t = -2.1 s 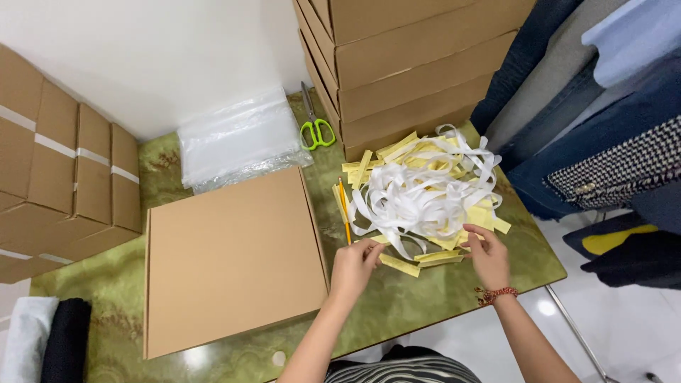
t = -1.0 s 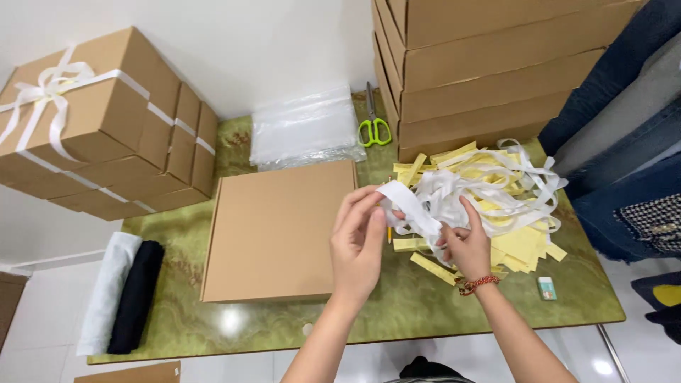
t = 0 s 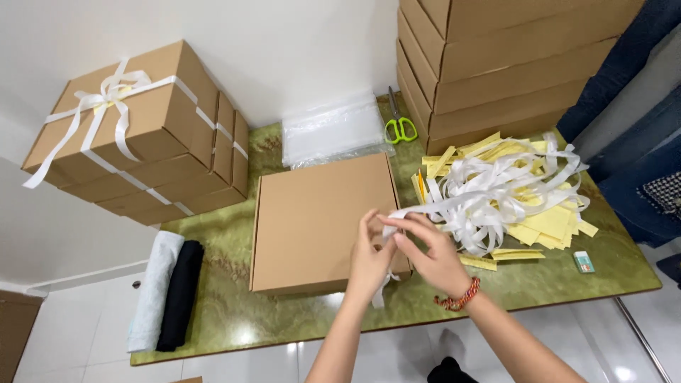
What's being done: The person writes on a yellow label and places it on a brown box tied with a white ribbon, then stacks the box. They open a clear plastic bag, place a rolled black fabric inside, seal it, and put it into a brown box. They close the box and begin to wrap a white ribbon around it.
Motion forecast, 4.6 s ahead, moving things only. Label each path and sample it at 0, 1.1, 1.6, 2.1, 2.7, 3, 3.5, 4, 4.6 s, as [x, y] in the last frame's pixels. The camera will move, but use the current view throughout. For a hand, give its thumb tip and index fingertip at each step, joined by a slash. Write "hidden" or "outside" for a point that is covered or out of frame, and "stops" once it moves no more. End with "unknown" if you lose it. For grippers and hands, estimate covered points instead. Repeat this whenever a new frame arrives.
white ribbon: [396, 221] [346, 298] [230, 348] outside [370, 376] [333, 351] outside outside outside
left hand: [396, 236]/[377, 211] [343, 285]/[346, 272] outside outside [302, 352]/[311, 337] [330, 344]/[332, 325] outside outside outside
right hand: [397, 236]/[384, 218] [320, 325]/[305, 279] [413, 287]/[418, 259] [414, 281]/[421, 265] [374, 288]/[363, 260] [339, 348]/[320, 323] [377, 372]/[367, 352] outside [298, 377]/outside

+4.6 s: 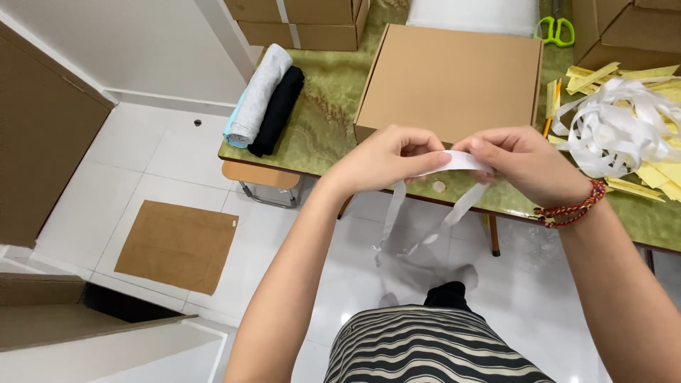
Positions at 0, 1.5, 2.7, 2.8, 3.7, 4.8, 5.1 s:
white ribbon: [458, 161] [459, 94] [399, 84] [404, 89] [401, 81] [440, 122] [448, 107]
left hand: [448, 159]/[439, 176] [401, 55]/[389, 66] [397, 75]/[397, 86] [406, 84]/[404, 93] [343, 26]/[346, 36] [368, 79]/[362, 90] [369, 73]/[364, 81]
right hand: [469, 143]/[449, 161] [522, 120]/[507, 131] [452, 124]/[449, 106] [432, 97]/[420, 85] [462, 132]/[454, 137] [521, 166]/[528, 176] [536, 142]/[566, 151]

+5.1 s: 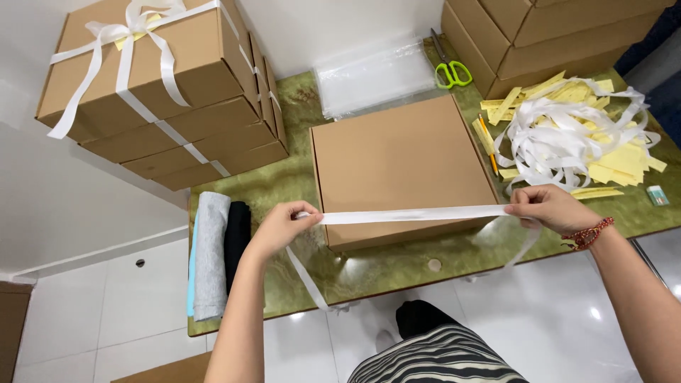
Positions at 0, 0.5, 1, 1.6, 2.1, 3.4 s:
white ribbon: [413, 214] [398, 174] [398, 165] [399, 170] [400, 171] [496, 173]
flat brown cardboard box: [401, 170] [401, 170] [401, 170] [401, 170] [401, 170] [410, 133]
left hand: [322, 216]/[320, 224] [315, 190]/[310, 200] [311, 185]/[314, 189] [312, 183]/[317, 189] [317, 185]/[322, 192] [299, 185]/[302, 186]
right hand: [504, 210]/[537, 212] [473, 158]/[477, 167] [476, 144]/[479, 152] [481, 161]/[474, 165] [481, 162]/[478, 165] [494, 126]/[493, 131]

